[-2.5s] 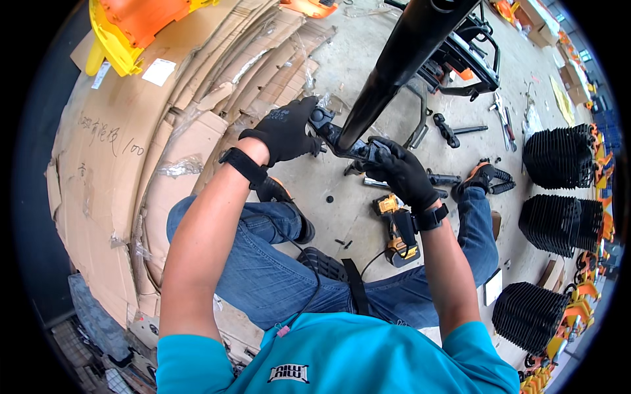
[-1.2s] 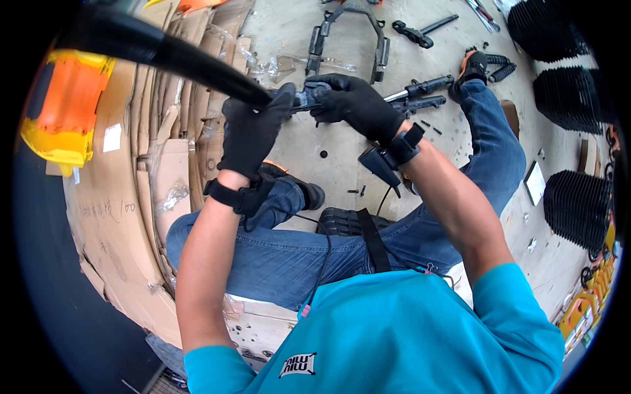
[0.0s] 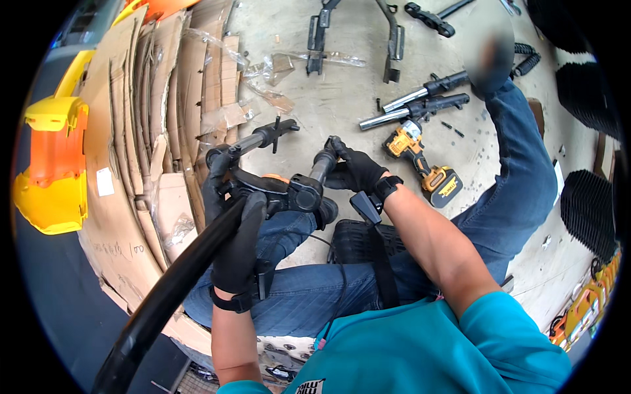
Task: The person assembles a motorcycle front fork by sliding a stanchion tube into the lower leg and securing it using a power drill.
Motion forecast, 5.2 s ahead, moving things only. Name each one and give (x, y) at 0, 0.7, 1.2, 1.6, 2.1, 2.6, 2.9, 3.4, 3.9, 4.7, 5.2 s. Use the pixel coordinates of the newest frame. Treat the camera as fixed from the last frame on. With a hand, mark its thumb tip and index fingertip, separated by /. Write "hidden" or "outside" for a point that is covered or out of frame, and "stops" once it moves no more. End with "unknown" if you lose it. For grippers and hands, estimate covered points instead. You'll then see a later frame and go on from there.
black motorcycle front fork assembly: (264, 189) (266, 184) (263, 184) (264, 178) (261, 181) (263, 184) (257, 179) (246, 174) (245, 181) stops
small black bolt: (378, 201) (378, 201) (378, 201) (378, 201) hidden hidden hidden (349, 166) (293, 176) stops
left hand: (256, 201)/(232, 160) (253, 192)/(226, 152) (248, 192)/(232, 161) (256, 192)/(231, 156) (248, 193)/(242, 170) (250, 199)/(243, 177) (248, 201)/(244, 183) (240, 201)/(230, 172) (239, 198)/(205, 156) (238, 195)/(237, 179) (238, 196)/(232, 176)
right hand: (336, 140)/(324, 154) (355, 157)/(357, 156) (341, 174)/(339, 165) (360, 168)/(361, 165) (365, 210)/(364, 203) (384, 199)/(384, 199) (379, 198)/(383, 196) (354, 166)/(350, 164) (304, 168)/(298, 164) (303, 171)/(293, 164) (295, 174)/(296, 166)

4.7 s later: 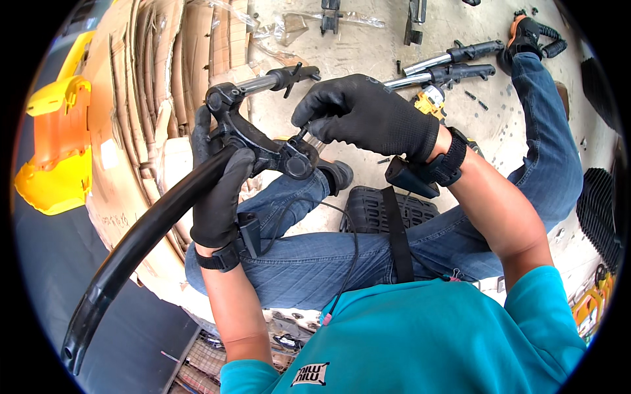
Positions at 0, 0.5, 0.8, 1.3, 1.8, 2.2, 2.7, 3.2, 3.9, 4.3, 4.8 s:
small black bolt: (384, 161) (384, 161) (384, 161) (384, 161) (384, 161) (384, 161) hidden hidden hidden (301, 132) (297, 138)
left hand: (242, 156)/(242, 139) (242, 156)/(236, 136) (246, 157)/(209, 114) (235, 152)/(235, 131) (243, 152)/(221, 116) (246, 156)/(236, 127) (250, 156)/(215, 112) (249, 152)/(212, 107) (254, 150)/(220, 104) (253, 145)/(211, 101) (254, 148)/(214, 105)
right hand: (315, 129)/(304, 121) (305, 133)/(308, 124) (299, 116)/(308, 106) (301, 126)/(304, 116) (346, 217)/(345, 213) (400, 151)/(398, 150) (386, 159)/(387, 158) (383, 165)/(382, 164) (388, 136)/(387, 132) (327, 116)/(313, 103) (314, 128)/(307, 116)

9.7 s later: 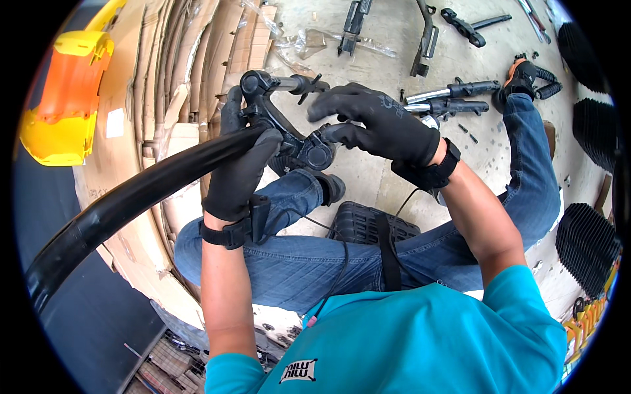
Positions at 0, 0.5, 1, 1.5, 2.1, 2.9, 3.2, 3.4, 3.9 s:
right hand: (332, 132)/(320, 116) (334, 130)/(323, 117) (333, 128)/(323, 116) (337, 131)/(330, 123) (335, 130)/(332, 120) (337, 133)/(327, 122) (333, 131)/(320, 119) stops

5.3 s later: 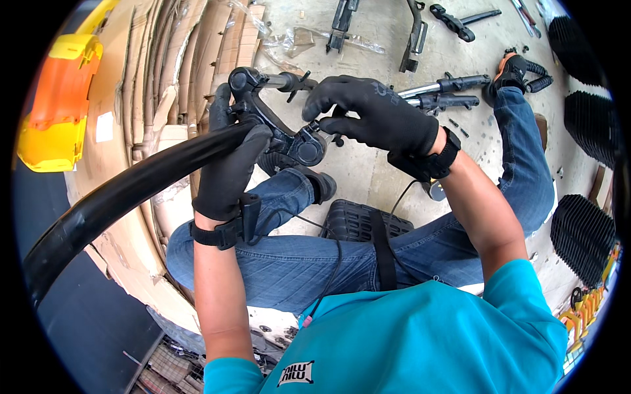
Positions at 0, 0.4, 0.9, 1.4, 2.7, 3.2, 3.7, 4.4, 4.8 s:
black motorcycle front fork assembly: (268, 119) (267, 119) (267, 119) (267, 120) (264, 125) (265, 125) (255, 137) (244, 151) (244, 152)
yellow DeWalt power drill: (435, 189) (435, 189) (435, 189) (435, 189) (420, 144) (423, 126) (400, 129) (384, 144) (381, 147)
small black bolt: (314, 125) (312, 125) (312, 126) (312, 126) (304, 131) (306, 127) (292, 140) (284, 155) (284, 156)
left hand: (262, 131)/(229, 88) (262, 131)/(230, 86) (262, 132)/(230, 88) (259, 132)/(233, 88) (251, 132)/(239, 100) (261, 128)/(263, 117) (248, 145)/(248, 131) (238, 166)/(237, 148) (237, 164)/(242, 153)
right hand: (321, 127)/(310, 111) (320, 129)/(311, 114) (319, 128)/(308, 115) (320, 130)/(309, 115) (412, 147)/(427, 136) (410, 131)/(412, 127) (385, 155)/(376, 141) (372, 167)/(358, 154) (369, 167)/(358, 156)

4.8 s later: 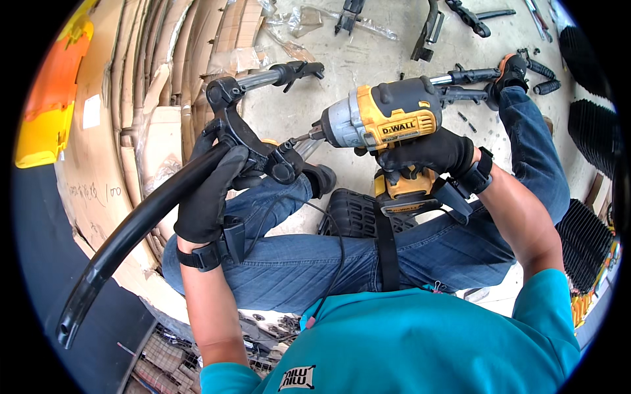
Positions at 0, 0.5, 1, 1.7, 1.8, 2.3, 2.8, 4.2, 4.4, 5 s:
yellow DeWalt power drill: (394, 138) (390, 119) (392, 120) (382, 116) (382, 116) (383, 115) (402, 125) (400, 136) (397, 133) (399, 131)
right hand: (385, 160)/(371, 148) (382, 142)/(368, 137) (383, 143)/(369, 139) (387, 135)/(378, 137) (384, 133)/(373, 133) (377, 134)/(368, 136) (394, 147)/(380, 136) (383, 161)/(367, 160) stops

